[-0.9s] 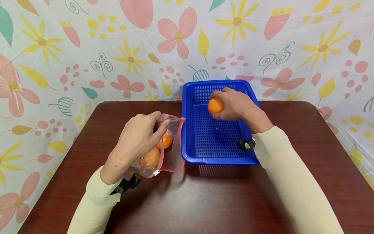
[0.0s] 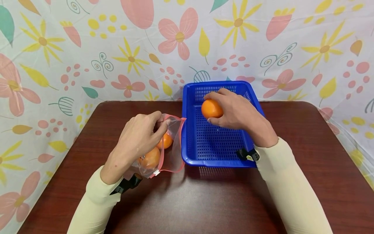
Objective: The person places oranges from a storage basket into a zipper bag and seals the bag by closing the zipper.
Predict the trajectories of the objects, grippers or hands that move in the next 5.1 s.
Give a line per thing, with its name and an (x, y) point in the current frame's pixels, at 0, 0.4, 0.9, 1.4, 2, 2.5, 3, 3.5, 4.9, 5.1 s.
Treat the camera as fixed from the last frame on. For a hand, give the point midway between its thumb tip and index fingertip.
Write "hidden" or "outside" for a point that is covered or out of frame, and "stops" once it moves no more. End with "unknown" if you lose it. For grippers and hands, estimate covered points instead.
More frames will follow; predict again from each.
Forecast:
orange: (212, 109) (205, 114) (199, 122) (191, 129) (179, 135) (172, 143) (167, 149) (164, 152) (164, 155) (164, 155)
right hand: (213, 110) (206, 116) (198, 124) (190, 131) (180, 137) (173, 142) (169, 149) (167, 151) (171, 144) (172, 146)

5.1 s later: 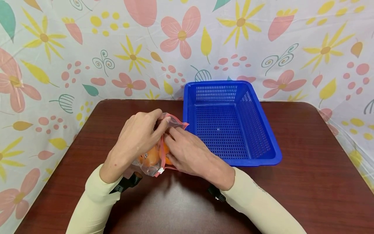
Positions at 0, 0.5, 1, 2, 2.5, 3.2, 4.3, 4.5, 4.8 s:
orange: (165, 153) (166, 154) (168, 155) (169, 147) (169, 147) (169, 147) (176, 157) (169, 156) (168, 158)
clear Mickey zipper bag of oranges: (153, 149) (153, 149) (153, 150) (153, 150) (153, 150) (152, 151) (151, 169) (146, 169) (147, 173)
left hand: (170, 124) (169, 124) (169, 124) (170, 124) (169, 124) (169, 125) (146, 134) (141, 135) (136, 137)
right hand: (173, 145) (175, 148) (175, 150) (172, 167) (171, 163) (166, 164) (183, 182) (178, 182) (180, 176)

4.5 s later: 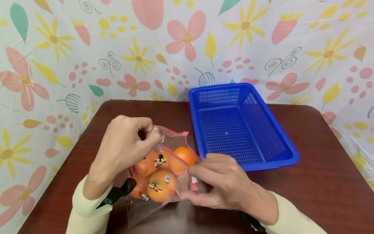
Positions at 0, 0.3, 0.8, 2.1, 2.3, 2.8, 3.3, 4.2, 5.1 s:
orange: (182, 160) (181, 162) (186, 156) (206, 181) (209, 182) (202, 171) (196, 162) (198, 167) hidden
clear Mickey zipper bag of oranges: (159, 173) (160, 177) (172, 177) (214, 194) (217, 193) (208, 184) (199, 177) (203, 182) (207, 190)
left hand: (152, 139) (147, 141) (136, 147) (168, 175) (169, 178) (163, 158) (154, 146) (152, 150) (231, 172)
right hand: (193, 186) (194, 180) (205, 175) (268, 171) (268, 163) (262, 154) (261, 147) (261, 149) (260, 165)

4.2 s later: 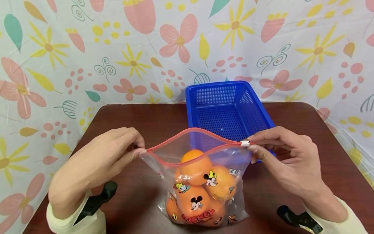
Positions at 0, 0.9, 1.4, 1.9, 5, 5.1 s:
orange: (195, 166) hidden hidden hidden (178, 175) (178, 176)
clear Mickey zipper bag of oranges: (200, 181) (205, 189) (205, 198) (205, 200) (196, 187) (196, 187)
left hand: (149, 152) (227, 170) (235, 169) (235, 170) (156, 169) (155, 169)
right hand: (256, 146) (256, 162) unknown

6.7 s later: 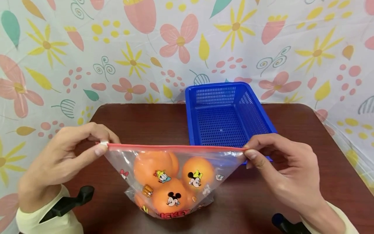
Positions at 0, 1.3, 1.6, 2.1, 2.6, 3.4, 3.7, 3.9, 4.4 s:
orange: (153, 168) (133, 130) (138, 124) (142, 118) (143, 118) (142, 119) (140, 117) (144, 116) hidden
clear Mickey zipper bag of oranges: (174, 178) (150, 144) (152, 141) (150, 137) (149, 135) (149, 137) (147, 134) (149, 134) hidden
left hand: (114, 148) (118, 111) (127, 107) (136, 106) (139, 110) (137, 110) (137, 108) (140, 109) unknown
right hand: (253, 150) (193, 106) (193, 103) (190, 103) (189, 104) (185, 105) (184, 109) (186, 107) unknown

